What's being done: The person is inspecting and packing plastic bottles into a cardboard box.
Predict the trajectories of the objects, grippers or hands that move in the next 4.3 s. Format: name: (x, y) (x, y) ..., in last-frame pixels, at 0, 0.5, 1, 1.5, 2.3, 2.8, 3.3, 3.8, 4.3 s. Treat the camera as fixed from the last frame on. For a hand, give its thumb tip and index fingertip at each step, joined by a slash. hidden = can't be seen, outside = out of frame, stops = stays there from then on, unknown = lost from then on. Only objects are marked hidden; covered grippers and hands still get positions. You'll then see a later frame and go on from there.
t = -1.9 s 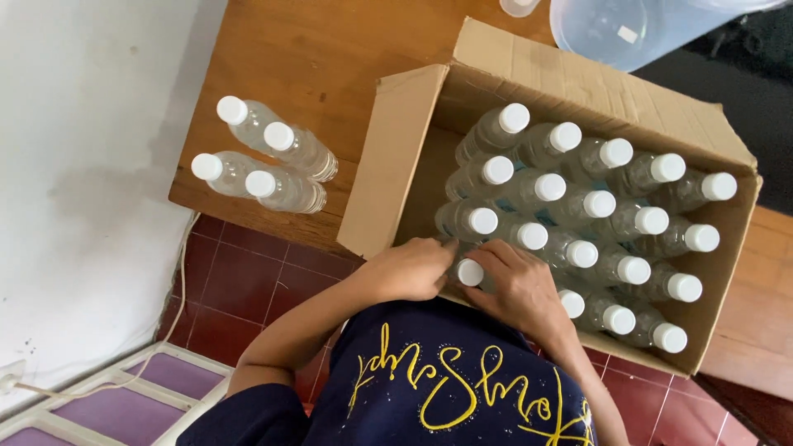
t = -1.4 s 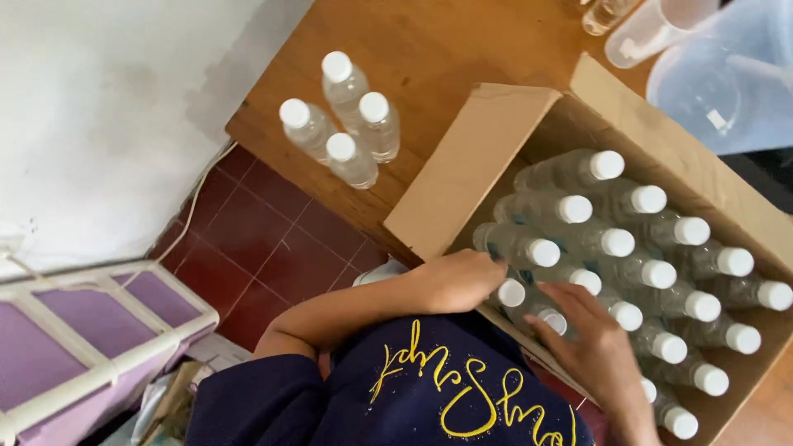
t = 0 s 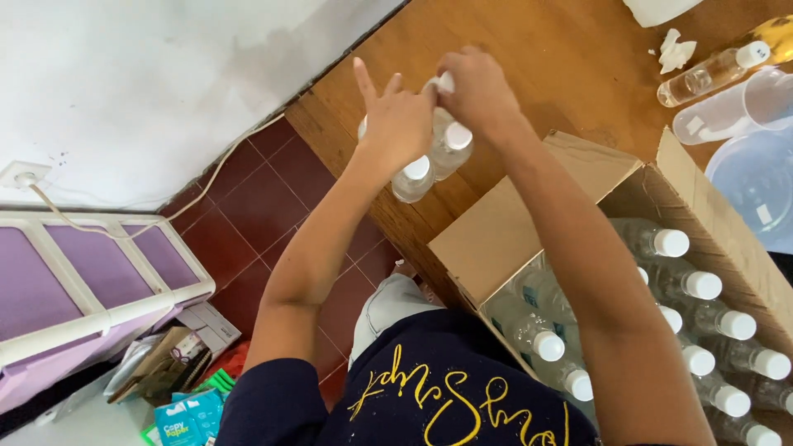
clear plastic bottle with blue label: (440, 99) (637, 66) outside outside (763, 395) outside outside outside outside
left hand: (429, 119)/(431, 95) (598, 131)/(624, 50) (733, 379)/outside outside (751, 433)/outside outside/(784, 445) outside outside outside

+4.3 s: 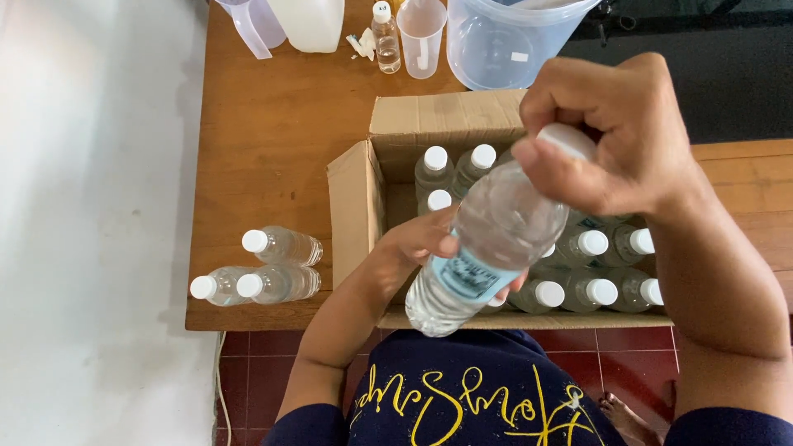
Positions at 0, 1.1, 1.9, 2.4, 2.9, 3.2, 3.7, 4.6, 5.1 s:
clear plastic bottle with blue label: (492, 242) (495, 220) (486, 246) (486, 200) (506, 229) (497, 163) (495, 218) (491, 164) (481, 168)
left hand: (447, 251)/(523, 231) (471, 239)/(520, 198) (452, 272)/(520, 215) (503, 244)/(495, 169) (487, 268)/(527, 203) (511, 214)/(488, 136) (459, 206)/(535, 220) (483, 156)/(472, 118) (477, 165)/(466, 126)
right hand: (522, 148)/(544, 140) (521, 112)/(539, 108) (506, 180)/(529, 155) (526, 114)/(558, 115) (535, 148)/(556, 134) (519, 87)/(558, 84) (568, 124)/(543, 79) (550, 145)/(486, 130) (497, 166)/(475, 144)

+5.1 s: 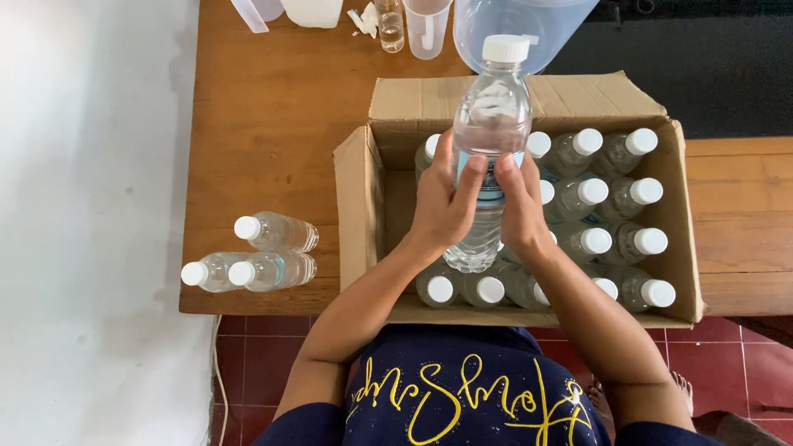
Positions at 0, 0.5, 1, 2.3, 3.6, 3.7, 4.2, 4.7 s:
left hand: (484, 158)/(473, 116) (456, 146)/(472, 107) (472, 160)/(475, 122) (472, 153)/(470, 109) (470, 152)/(459, 100) (461, 149)/(457, 100) (490, 168)/(478, 115) (458, 157)/(468, 113)
right hand: (505, 159)/(482, 136) (530, 146)/(484, 128) (522, 159)/(491, 128) (522, 147)/(490, 128) (512, 153)/(509, 115) (517, 152)/(510, 115) (499, 164)/(494, 123) (533, 155)/(498, 127)

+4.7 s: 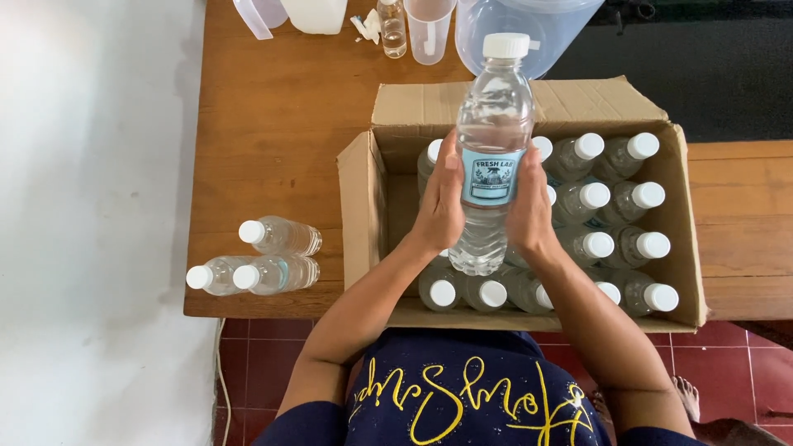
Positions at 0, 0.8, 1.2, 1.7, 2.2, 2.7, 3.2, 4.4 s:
clear plastic bottle with blue label: (491, 164) (500, 155) (410, 128) (390, 126) (384, 142) (381, 144) (392, 165) (392, 165)
clear plastic bottle with blue label: (222, 275) (222, 275) (222, 275) (222, 275) (222, 275) (222, 275) (222, 275) (151, 275)
left hand: (458, 160)/(468, 117) (463, 171)/(475, 103) (428, 169)/(397, 83) (413, 151)/(379, 93) (383, 161)/(367, 111) (389, 161)/(360, 110) (288, 215)/(250, 189) (209, 267)/(136, 262)
right hand: (532, 159)/(497, 131) (572, 142)/(521, 120) (448, 130)/(438, 58) (392, 113)/(395, 83) (384, 148)/(385, 122) (383, 144)/(377, 119) (282, 188)/(272, 166) (161, 280)/(127, 271)

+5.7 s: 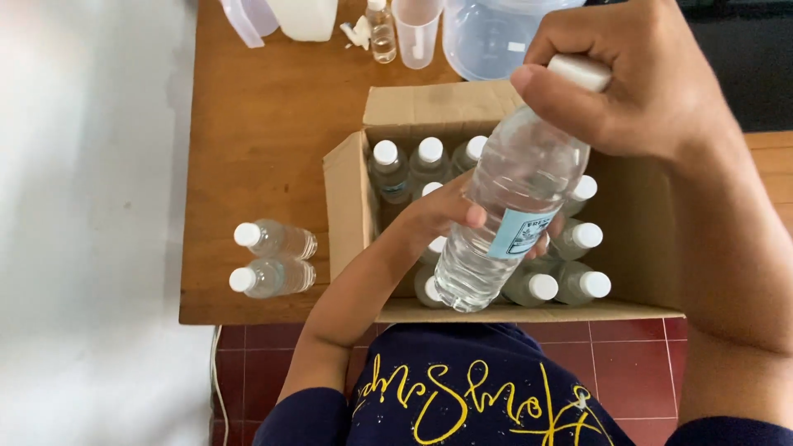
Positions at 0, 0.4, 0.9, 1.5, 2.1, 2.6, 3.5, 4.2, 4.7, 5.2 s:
clear plastic bottle with blue label: (511, 198) (520, 189) (499, 218) (538, 246) (589, 244) (576, 238) (587, 234) (581, 239) (589, 231) (596, 246)
left hand: (488, 218)/(537, 142) (495, 184)/(526, 137) (482, 203)/(544, 204) (532, 221)/(578, 223) (621, 246)/(638, 223) (606, 237)/(622, 220) (628, 248)/(633, 207) (572, 201)/(625, 229) (621, 233)/(627, 201) (625, 218)/(655, 245)
right hand: (534, 77)/(555, 68) (565, 52)/(587, 61) (558, 95)/(569, 110) (646, 143)/(653, 156) (718, 153)/(735, 179) (718, 150)/(715, 164) (726, 149)/(728, 163) (743, 138)/(742, 149) (721, 135)/(729, 164) (740, 142)/(729, 163)

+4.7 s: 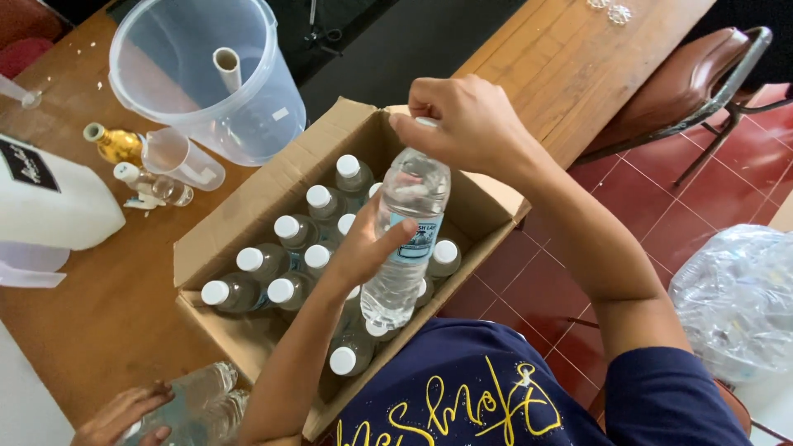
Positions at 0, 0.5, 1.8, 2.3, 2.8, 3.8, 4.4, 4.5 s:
clear plastic bottle with blue label: (405, 232) (407, 246) (419, 211) (423, 236) (408, 235) (391, 270) (349, 278) (351, 290)
left hand: (412, 227)/(412, 189) (391, 226)/(440, 214) (436, 210)/(418, 166) (395, 212)/(456, 204) (402, 221)/(426, 192) (363, 248)/(422, 230) (354, 281)/(345, 223) (339, 292)/(348, 240)
right hand: (404, 119)/(431, 127) (413, 118)/(426, 130) (418, 90)/(431, 94) (419, 101)/(424, 108) (406, 111)/(431, 124) (382, 139)/(394, 151) (302, 177)/(317, 176) (293, 188)/(305, 185)

